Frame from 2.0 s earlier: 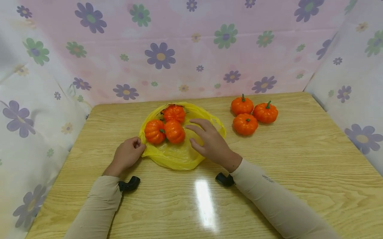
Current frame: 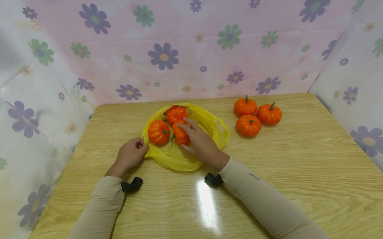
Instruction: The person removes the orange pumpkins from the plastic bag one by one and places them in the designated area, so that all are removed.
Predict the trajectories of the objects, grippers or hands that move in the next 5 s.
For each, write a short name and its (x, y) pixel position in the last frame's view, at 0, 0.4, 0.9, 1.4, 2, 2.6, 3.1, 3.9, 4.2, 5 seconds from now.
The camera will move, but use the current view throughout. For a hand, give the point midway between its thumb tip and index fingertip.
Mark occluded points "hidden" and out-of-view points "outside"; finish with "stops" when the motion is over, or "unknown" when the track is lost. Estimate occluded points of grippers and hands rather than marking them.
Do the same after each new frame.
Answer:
small orange pumpkin: (182, 133) (185, 133) (192, 136) (198, 140) (211, 140) (228, 136) (236, 136) (242, 136) (244, 136) (247, 134)
small orange pumpkin: (248, 125) (248, 125) (248, 125) (248, 125) (248, 125) (248, 125) (248, 125) (252, 124) (255, 122) (258, 119)
right hand: (183, 136) (187, 135) (193, 137) (201, 141) (214, 141) (229, 138) (239, 136) (245, 135) (247, 134) (252, 131)

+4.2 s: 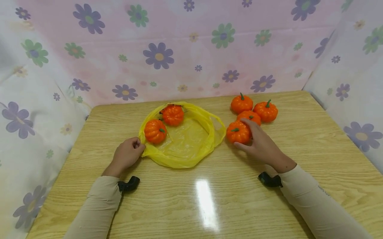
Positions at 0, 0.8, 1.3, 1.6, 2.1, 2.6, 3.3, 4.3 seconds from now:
right hand: (242, 132) (247, 128) (249, 126) (251, 119) (216, 117) (185, 119) (161, 122) (157, 134)

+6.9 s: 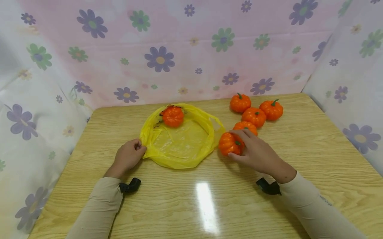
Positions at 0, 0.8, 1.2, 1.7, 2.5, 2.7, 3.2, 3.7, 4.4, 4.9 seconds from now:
small orange pumpkin: (245, 130) (253, 125) stops
small orange pumpkin: (231, 144) (241, 141) (240, 139) (234, 137) stops
small orange pumpkin: (254, 118) (258, 111) stops
right hand: (232, 144) (242, 140) (243, 135) (222, 125) (179, 117) (174, 114) (171, 112) (171, 118) stops

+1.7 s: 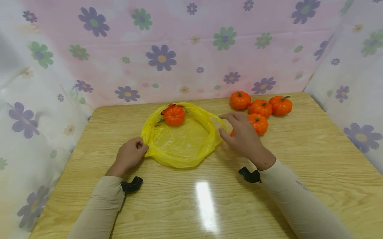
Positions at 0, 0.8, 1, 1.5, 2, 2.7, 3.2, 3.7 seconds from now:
small orange pumpkin: (174, 116) (174, 116) (173, 115) (172, 116) (173, 116) (173, 118) (176, 120) (196, 123)
right hand: (224, 124) (180, 115) (176, 113) (173, 111) (172, 116) (172, 117) (174, 118) (195, 121)

